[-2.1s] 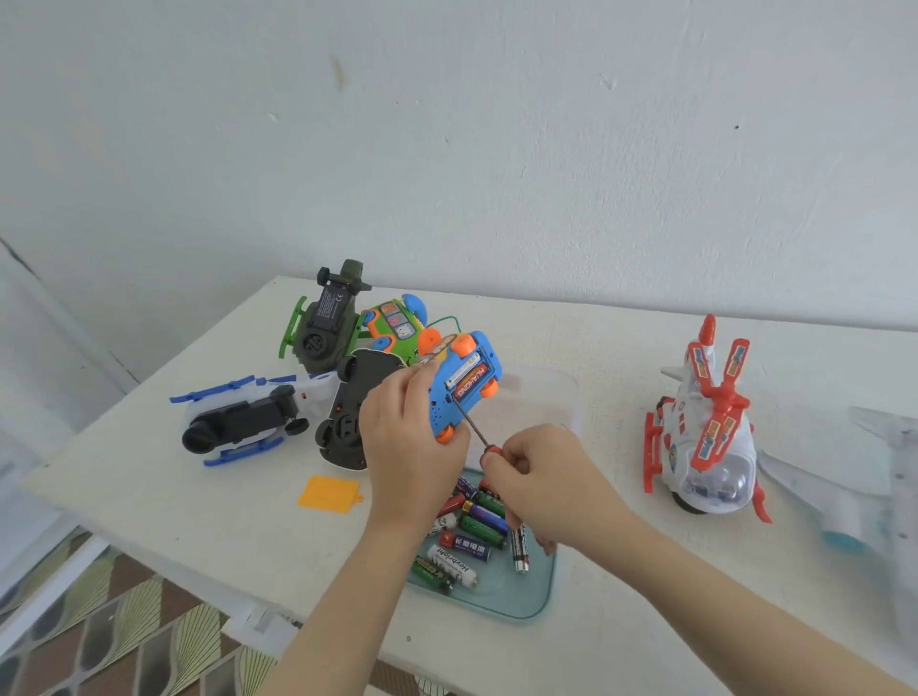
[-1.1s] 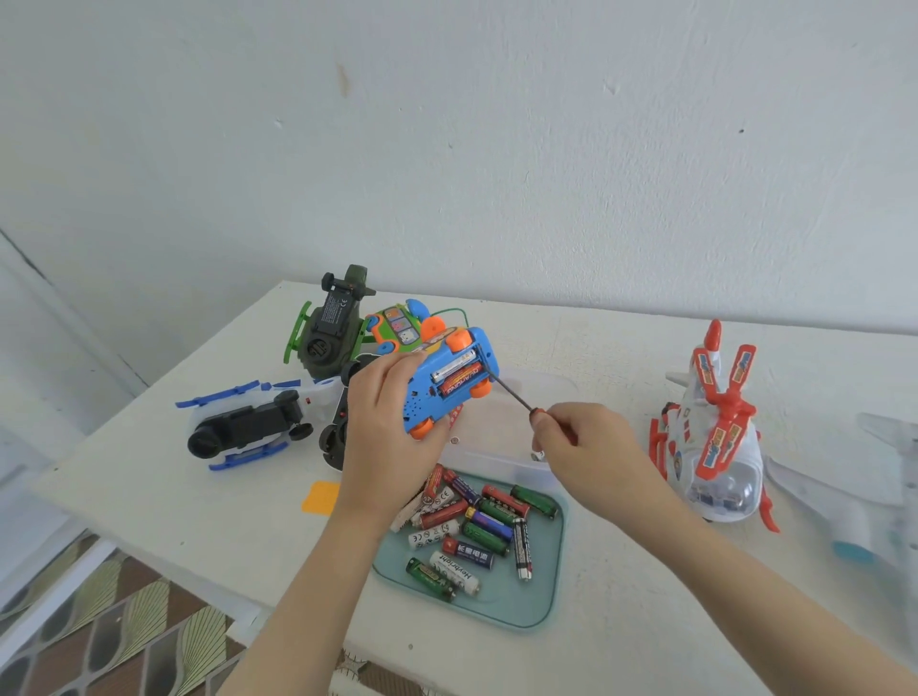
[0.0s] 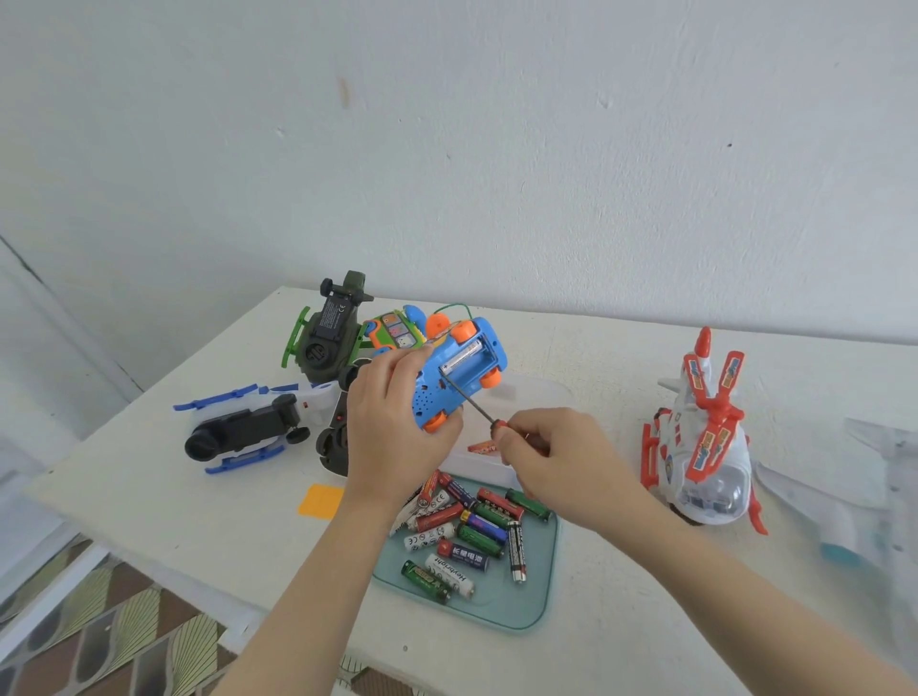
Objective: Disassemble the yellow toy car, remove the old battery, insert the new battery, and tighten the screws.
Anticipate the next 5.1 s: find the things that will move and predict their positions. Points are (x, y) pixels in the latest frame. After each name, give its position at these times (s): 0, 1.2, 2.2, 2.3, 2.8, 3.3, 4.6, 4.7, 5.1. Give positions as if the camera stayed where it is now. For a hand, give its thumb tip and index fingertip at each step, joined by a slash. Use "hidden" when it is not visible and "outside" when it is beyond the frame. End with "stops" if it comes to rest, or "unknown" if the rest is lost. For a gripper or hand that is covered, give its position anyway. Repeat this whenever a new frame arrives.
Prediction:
yellow toy phone car with blue base: (455, 372) (435, 355) (347, 404) (338, 417) (303, 499) (290, 515) stops
red-handled screwdriver: (498, 426) (497, 448) (578, 515) (570, 520) (555, 537) stops
white battery: (460, 357) hidden (517, 441) stops
black and silver battery: (516, 551) (516, 551) (516, 551) (516, 551) (513, 529) (405, 505) (297, 499) stops
left hand: (450, 403)/(426, 350) (408, 386)/(434, 357) (379, 436)/(316, 413) (370, 451)/(305, 430) (336, 535)/(275, 496) (305, 563)/(277, 474) (310, 583)/(284, 457) stops
right hand: (494, 420)/(518, 460) (495, 444)/(506, 487) (578, 505)/(596, 521) (552, 505)/(575, 516) (507, 530)/(520, 541) (405, 506)/(404, 500) (309, 513)/(328, 469) (311, 514)/(329, 472) (403, 512)/(376, 495)

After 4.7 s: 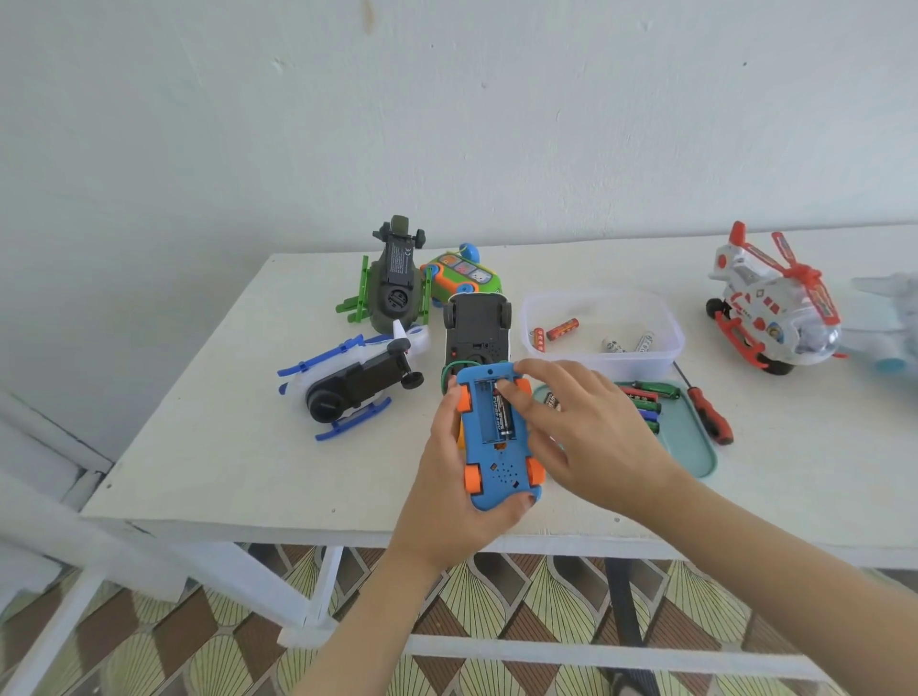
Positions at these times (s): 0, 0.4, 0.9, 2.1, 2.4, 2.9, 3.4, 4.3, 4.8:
yellow toy phone car with blue base: (495, 433) (494, 433) (495, 434) (487, 435) (491, 435) (489, 437) (430, 458) (394, 451) (444, 446)
black and silver battery: (503, 412) (502, 409) (500, 409) (495, 394) (496, 407) (494, 407) (433, 431) (394, 425) (446, 419)
green battery: (607, 468) (607, 468) (614, 468) (481, 404) (481, 409) (479, 410) (418, 437) (380, 431) (433, 422)
yellow battery cover: hidden hidden hidden hidden hidden hidden hidden (454, 445) (462, 380)
left hand: (536, 484)/(468, 381) (533, 485)/(468, 382) (531, 486)/(465, 384) (527, 480)/(459, 380) (532, 482)/(461, 382) (530, 483)/(460, 381) (487, 505)/(380, 401) (443, 502)/(359, 408) (483, 492)/(410, 395)
right hand: (527, 420)/(510, 387) (594, 404)/(557, 399) (592, 472)/(582, 459) (482, 441)/(470, 411) (476, 430)/(502, 355) (482, 426)/(497, 370) (455, 417)/(432, 391) (469, 456)/(481, 447) (483, 379)/(468, 382)

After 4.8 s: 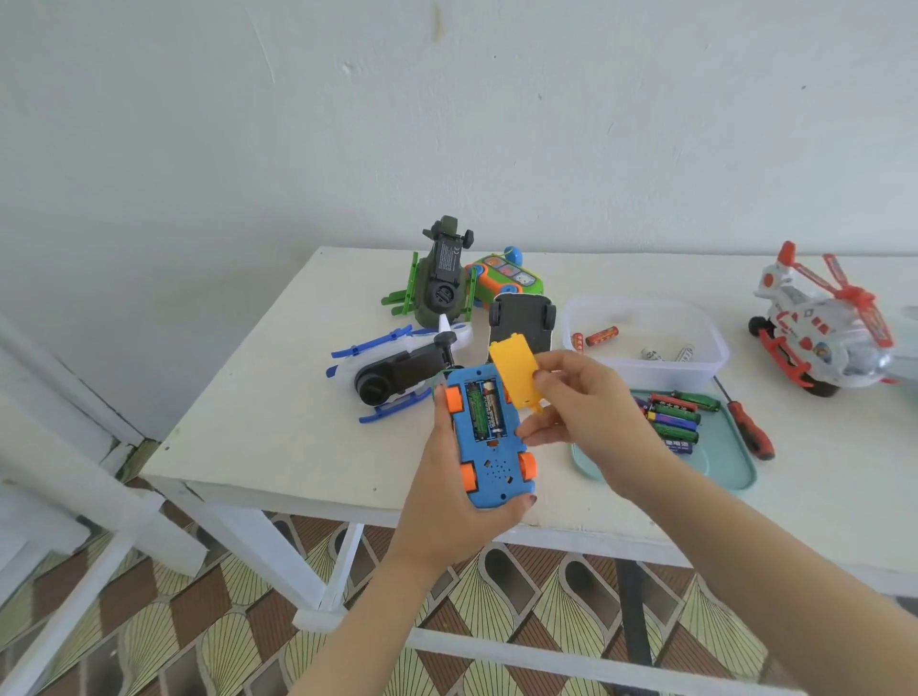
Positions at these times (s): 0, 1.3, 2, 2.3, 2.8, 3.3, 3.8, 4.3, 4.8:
yellow toy phone car with blue base: (488, 435) (516, 433) (519, 433) (520, 432) (540, 430) stops
red-handled screwdriver: (744, 419) (744, 419) (744, 419) (744, 419) (735, 401) (756, 414) (722, 433) (737, 432) (749, 347)
yellow battery cover: (515, 370) (514, 408) (517, 407) (518, 405) (539, 405) stops
left hand: (523, 483)/(459, 383) (553, 485)/(481, 383) (560, 488)/(486, 380) (562, 485)/(487, 377) (572, 488)/(517, 372) (570, 487)/(524, 377) (567, 487)/(521, 383) (569, 486)/(516, 377) (566, 486)/(515, 378)
right hand: (534, 372)/(520, 373) (528, 407)/(546, 409) (526, 399)/(550, 404) (524, 403)/(552, 412) (732, 394)/(746, 393) (764, 416)/(788, 427) (732, 415)/(748, 435) (743, 430)/(759, 445) (726, 348)/(739, 315)

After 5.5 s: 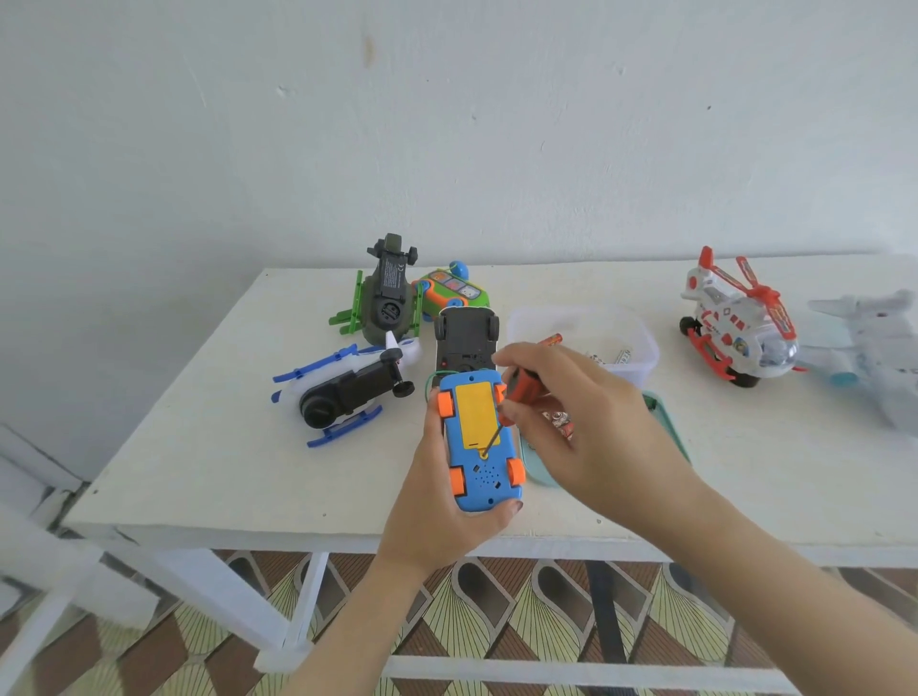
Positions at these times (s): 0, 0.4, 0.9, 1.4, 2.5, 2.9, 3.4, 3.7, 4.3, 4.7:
red-handled screwdriver: (515, 397) (504, 398) (493, 403) (491, 403) (482, 410) (483, 403) (475, 410) (480, 408) (488, 419) (485, 417)
right hand: (506, 398)/(490, 356) (502, 389)/(479, 340) (508, 368)/(468, 316) (496, 362)/(454, 320) (494, 351)/(466, 327) (496, 353)/(473, 321) (485, 368)/(444, 351) (489, 361)/(458, 337) (467, 374)/(454, 351) (465, 376)/(453, 343)

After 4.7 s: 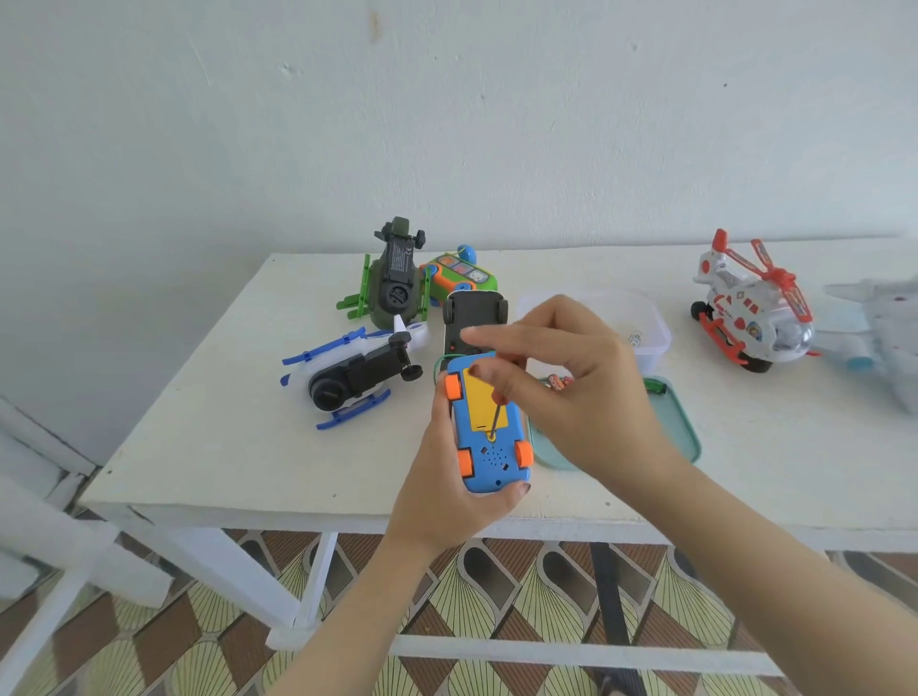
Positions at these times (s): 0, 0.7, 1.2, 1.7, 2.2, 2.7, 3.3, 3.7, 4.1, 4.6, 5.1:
yellow toy phone car with blue base: (488, 422) (486, 422) (487, 422) (486, 424) (487, 422) (485, 421) (490, 421) (488, 424) (490, 430) (554, 342) (630, 247)
red-handled screwdriver: (501, 392) (503, 392) (503, 383) (490, 397) (507, 383) (605, 338) (600, 419) (593, 417) (609, 418) stops
yellow battery cover: (485, 399) (483, 399) (485, 399) (483, 401) (484, 398) (484, 398) (487, 398) (487, 400) (496, 415) (552, 315) hidden
left hand: (523, 477)/(458, 375) (522, 476)/(456, 373) (523, 475)/(458, 369) (522, 476)/(456, 372) (523, 476)/(457, 373) (521, 473)/(458, 376) (523, 475)/(462, 379) (519, 476)/(459, 375) (528, 482)/(455, 374) (597, 399)/(500, 264) (644, 251)/(609, 216)
right hand: (478, 355)/(465, 321) (491, 361)/(471, 328) (494, 353)/(468, 313) (486, 367)/(450, 333) (490, 363)/(463, 331) (618, 342)/(631, 331) (621, 442)/(621, 426) (608, 417)/(604, 401) (534, 411)/(525, 413) (599, 335)/(565, 340) (667, 230)/(631, 249)

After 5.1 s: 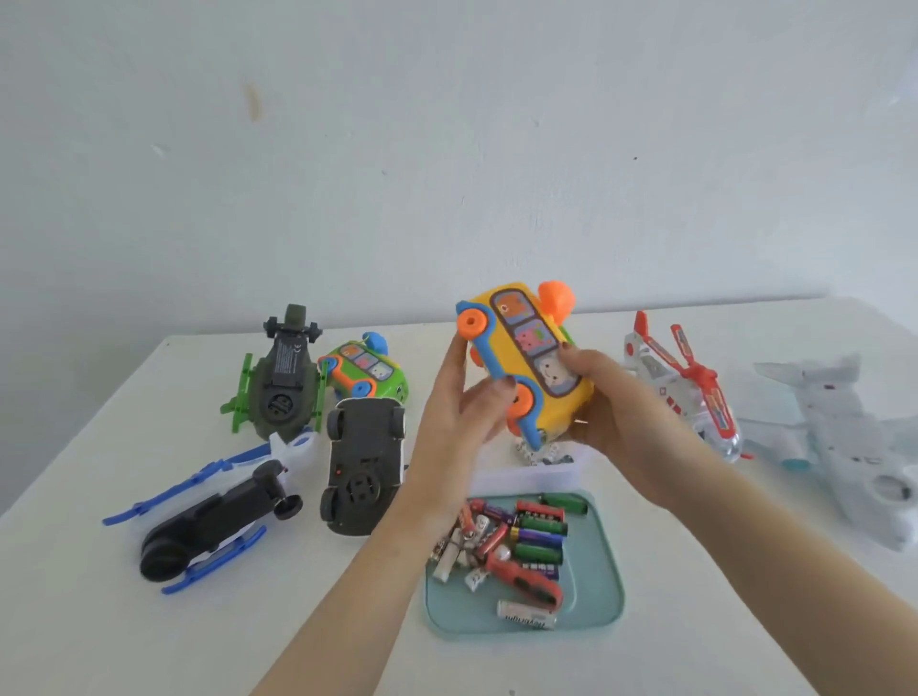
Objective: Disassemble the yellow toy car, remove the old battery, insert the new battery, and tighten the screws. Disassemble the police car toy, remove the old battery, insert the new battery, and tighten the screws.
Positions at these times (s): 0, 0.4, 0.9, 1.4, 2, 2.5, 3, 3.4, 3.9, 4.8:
yellow toy phone car with blue base: (525, 360) (544, 291) (525, 329) (514, 336) (514, 329) stops
red-handled screwdriver: (511, 573) (511, 573) (511, 573) hidden hidden hidden (502, 547) (500, 562) (520, 518) (438, 525)
black and white toy police car: (363, 465) (363, 465) (363, 465) (363, 465) (363, 465) (363, 465) (363, 465) (363, 465) (367, 463) (373, 545)
left hand: (528, 382)/(498, 326) (524, 302)/(517, 276) (506, 283)/(531, 313) (499, 303)/(522, 316) (499, 301)/(528, 316) (504, 307)/(494, 296) (386, 380)/(398, 361) (320, 460)/(333, 439) (386, 506)/(326, 443) (366, 610)/(318, 507)
right hand: (553, 355)/(527, 362) (545, 277)/(552, 294) (504, 312)/(526, 327) (529, 325)/(530, 319) (524, 328)/(528, 312) (531, 329)/(539, 307) (496, 550)/(511, 522) (503, 557)/(517, 554) (537, 539)/(539, 533) (454, 513)/(449, 496)

